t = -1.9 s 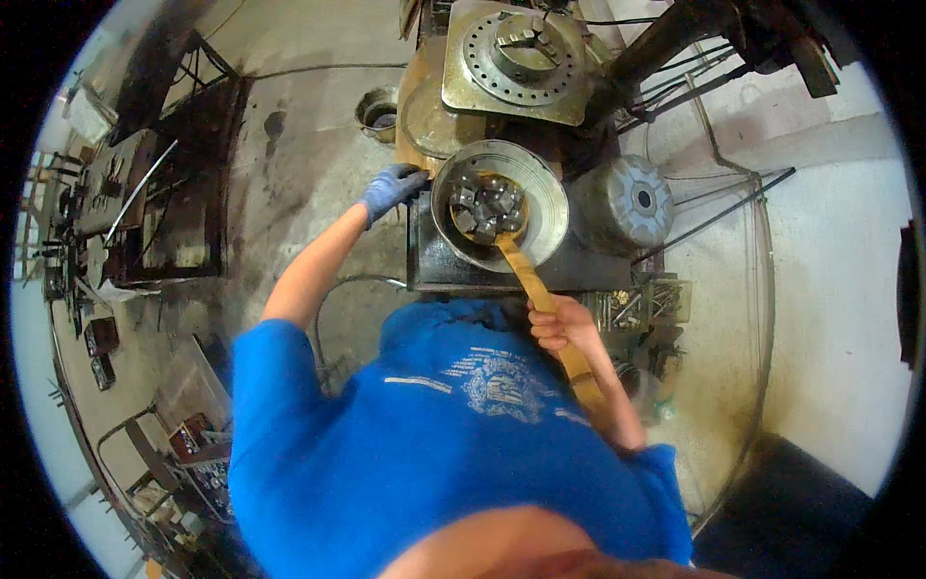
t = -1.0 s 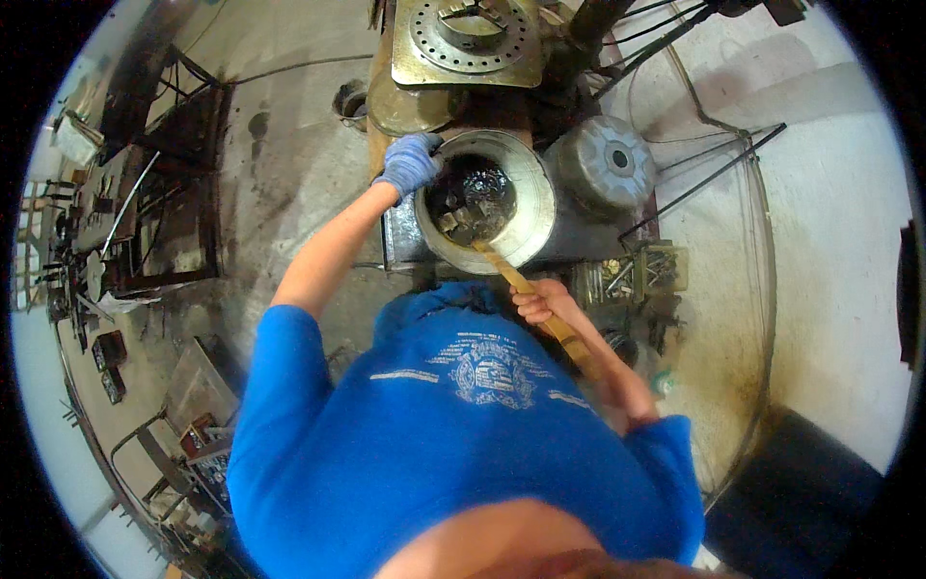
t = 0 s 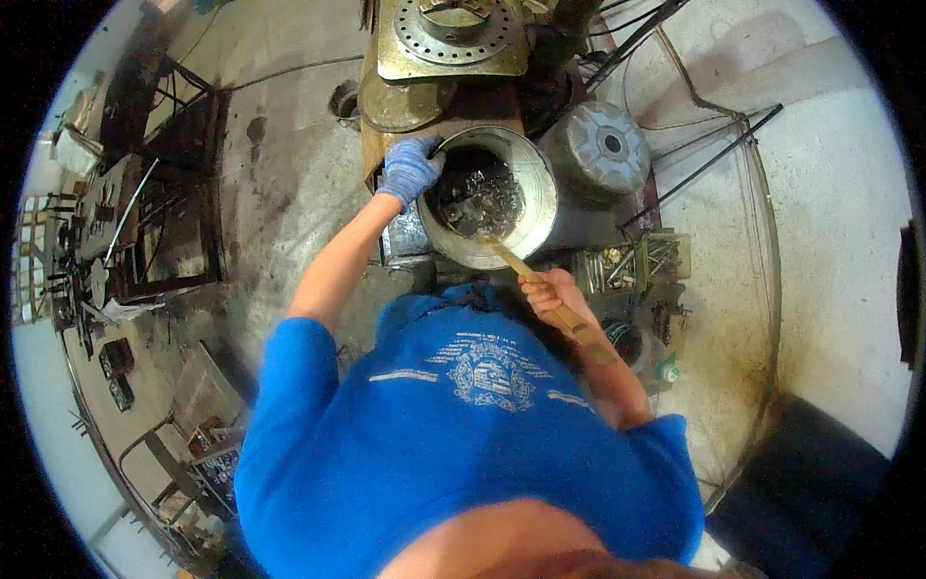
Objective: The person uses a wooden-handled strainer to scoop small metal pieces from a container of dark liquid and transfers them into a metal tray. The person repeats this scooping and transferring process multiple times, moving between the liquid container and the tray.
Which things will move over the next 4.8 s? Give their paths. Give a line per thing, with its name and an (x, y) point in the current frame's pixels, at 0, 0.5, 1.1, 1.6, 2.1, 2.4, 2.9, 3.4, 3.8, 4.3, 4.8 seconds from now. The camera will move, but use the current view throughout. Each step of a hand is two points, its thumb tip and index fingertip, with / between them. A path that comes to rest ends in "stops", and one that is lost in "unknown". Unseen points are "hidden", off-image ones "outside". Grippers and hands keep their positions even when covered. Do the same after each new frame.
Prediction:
woven strainer with wooden handle: (491, 243) (503, 231) (480, 243) (494, 237) (491, 249) (480, 238) (494, 229) (485, 240) (507, 229) (473, 235) (504, 229)
bunch of small square metal pieces: (476, 210) (481, 194) (471, 208) (472, 204) (470, 203) (469, 205) (474, 190) (475, 203) (481, 197) (464, 198) (481, 197)
left hand: (444, 153)/(442, 139) (435, 150)/(431, 141) (443, 156)/(444, 145) (432, 154)/(431, 143) (431, 154)/(430, 146) (426, 156)/(426, 146) (422, 152)/(421, 141) (435, 151)/(436, 141) stops
right hand: (540, 273)/(526, 276) (539, 288)/(528, 291) (534, 281)/(516, 286) (532, 273)/(523, 274) (510, 283)/(506, 282) (520, 272)/(516, 274) (528, 287)/(520, 289) (528, 272)/(516, 279) (532, 273)/(526, 276) (511, 275)/(499, 282) (528, 274)/(520, 281)

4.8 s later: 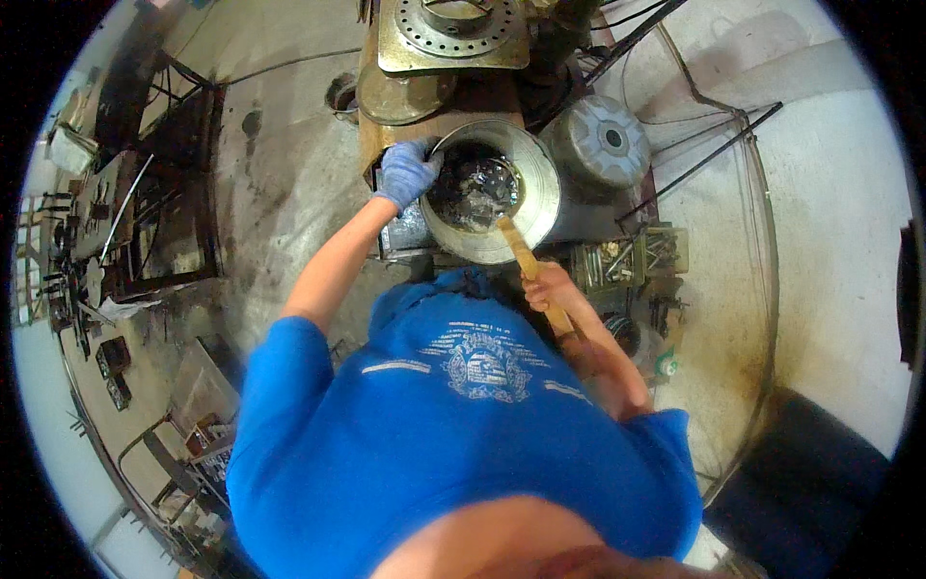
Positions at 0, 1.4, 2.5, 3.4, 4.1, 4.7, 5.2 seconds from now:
woven strainer with wooden handle: (506, 226) (489, 240) (502, 241) (459, 201) (485, 221) stops
bunch of small square metal pieces: (485, 194) (475, 200) (476, 204) (437, 160) (470, 170) (472, 176) (465, 176)
left hand: (441, 154)/(440, 141) (437, 154)/(438, 141) (441, 151)/(440, 140) (400, 141)/(400, 133) (395, 133)/(392, 126) stops
right hand: (530, 270)/(522, 276) (521, 274)/(511, 282) (539, 263)/(532, 271) (509, 254)/(495, 254) (552, 329)/(524, 313) (554, 318)/(545, 298) (573, 309)/(547, 299)

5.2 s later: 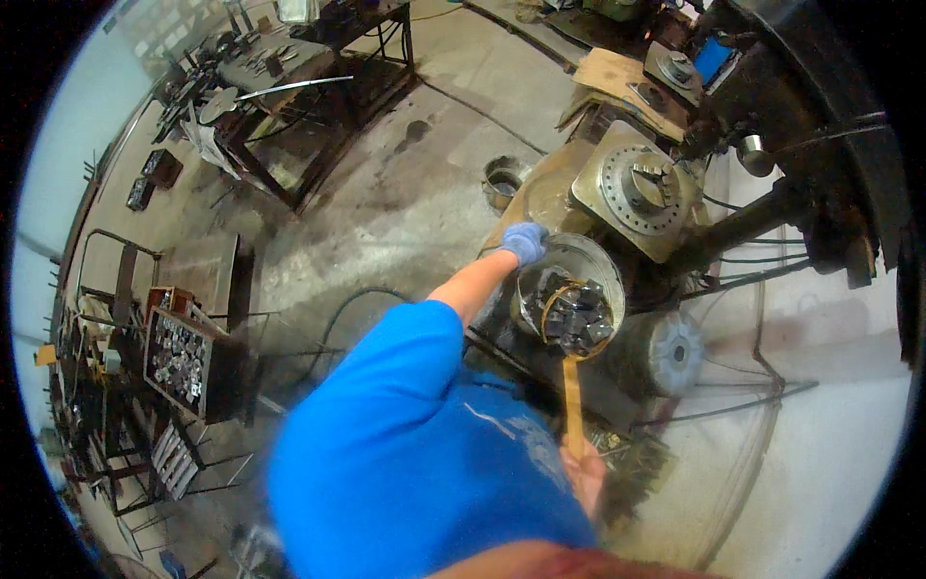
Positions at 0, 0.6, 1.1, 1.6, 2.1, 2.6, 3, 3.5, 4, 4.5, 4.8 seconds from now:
woven strainer with wooden handle: (570, 362) (569, 361) (568, 360) (568, 360) (568, 359) (567, 359) (569, 359) (567, 357) (571, 357) (574, 347) (586, 327)
bunch of small square metal pieces: (577, 317) (577, 318) (578, 317) (578, 316) (579, 316) (578, 316) (580, 315) (577, 314) (581, 315) (582, 303) (593, 282)
left hand: (544, 246)/(544, 240) (546, 244)/(544, 236) (547, 241)/(542, 236) (546, 244)/(543, 237) (542, 242)/(542, 238) (545, 242)/(543, 237) (547, 243)/(545, 235) (546, 242)/(542, 235) (543, 242)/(541, 234) (497, 278)/(499, 272) (580, 372)/(593, 382)
right hand: (584, 459)/(567, 441) (572, 462)/(561, 440) (556, 456)/(554, 435) (558, 456)/(554, 436) (557, 454)/(554, 435) (565, 457)/(557, 436) (572, 460)/(559, 436) (563, 456)/(556, 435) (585, 449)/(559, 431) (596, 435)/(577, 417) (615, 441)/(593, 410)

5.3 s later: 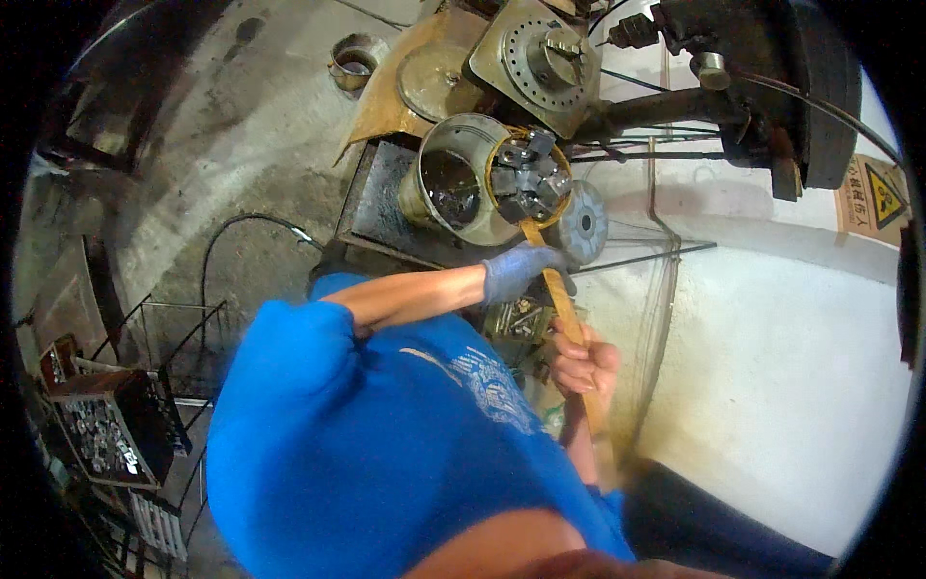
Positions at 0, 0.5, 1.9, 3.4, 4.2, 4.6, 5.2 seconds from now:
woven strainer with wooden handle: (530, 229) (569, 226) (566, 231) (560, 229) (534, 240) (545, 245) (535, 258)
bunch of small square metal pieces: (528, 175) (562, 168) (556, 174) (552, 177) (528, 195) (535, 192) (524, 211)
left hand: (568, 264)/(575, 267) (615, 267)/(623, 276) (612, 270)/(619, 280) (608, 273)/(614, 285) (575, 292)/(583, 293) (588, 281)/(588, 286) (574, 280)/(583, 281)
right hand: (605, 354)/(563, 321) (658, 367)/(613, 338) (656, 359)/(613, 336) (653, 356)/(603, 333) (624, 348)/(580, 331) (633, 353)/(590, 333) (622, 346)/(584, 331)

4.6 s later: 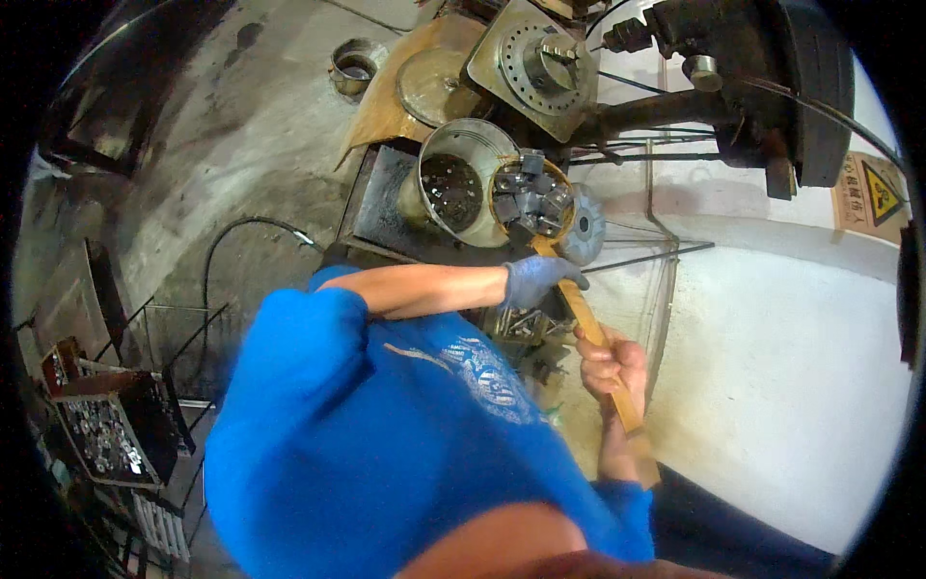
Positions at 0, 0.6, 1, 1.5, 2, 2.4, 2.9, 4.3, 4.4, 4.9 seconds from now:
woven strainer with wooden handle: (541, 246) (532, 259) (543, 254) (361, 201) (98, 252) (58, 249) (40, 273) (56, 367) (51, 370) (52, 418)
bunch of small square metal pieces: (531, 195) (520, 214) (531, 208) (260, 177) (38, 322) hidden hidden (60, 384) (60, 384) hidden
left hand: (583, 280)/(584, 285) (570, 279)/(579, 280) (585, 291)/(586, 281) (469, 224)/(487, 197) (147, 183)/(163, 182) (61, 390)/(60, 376) (113, 479)/(118, 487) (136, 485)/(146, 484) (139, 484)/(149, 484) (126, 481)/(139, 484)
right hand: (627, 349)/(586, 331) (617, 342)/(579, 328) (628, 349)/(584, 332) (533, 309)/(469, 287) (124, 206)/(124, 240) (62, 195)/(66, 219) (32, 245)/(35, 249) (61, 345)/(61, 339) (57, 347)/(58, 343) (41, 384)/(46, 389)

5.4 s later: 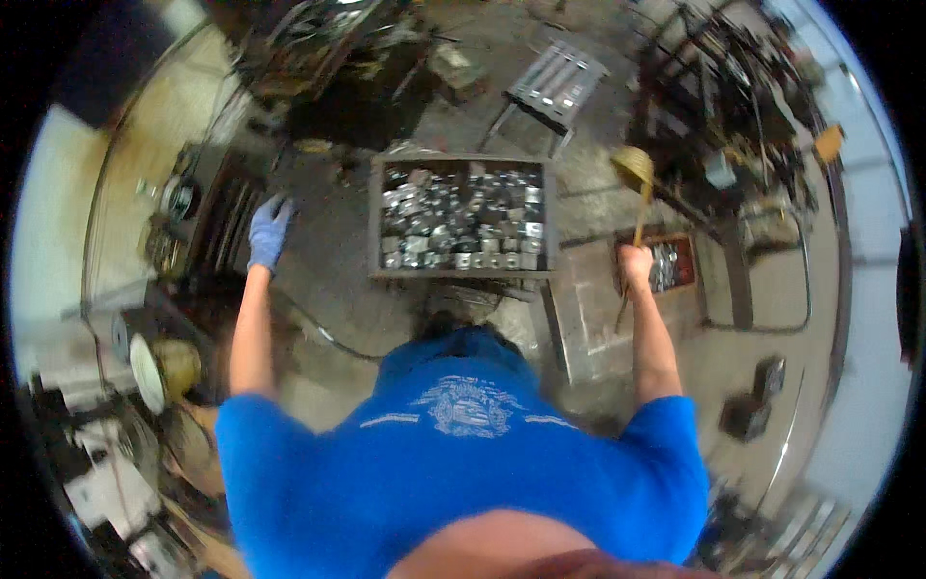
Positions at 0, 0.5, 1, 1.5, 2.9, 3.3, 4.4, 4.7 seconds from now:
woven strainer with wooden handle: (644, 195) (660, 172) (683, 137) (527, 80) (254, 111) (260, 126) (254, 138) (254, 128)
left hand: (290, 204)/(286, 194) (320, 454)/(308, 443) (272, 334)/(273, 328) (227, 227)/(230, 220) (299, 16)/(308, 6) (331, 5)/outside (337, 10)/(344, 6) (342, 9)/(348, 4)
right hand: (624, 250)/(628, 254) (562, 268)/(566, 267) (641, 174)/(634, 181) (487, 124)/(485, 133) (206, 156)/(218, 155) (201, 156)/(209, 156) (193, 148)/(197, 149) (195, 139)/(198, 139)

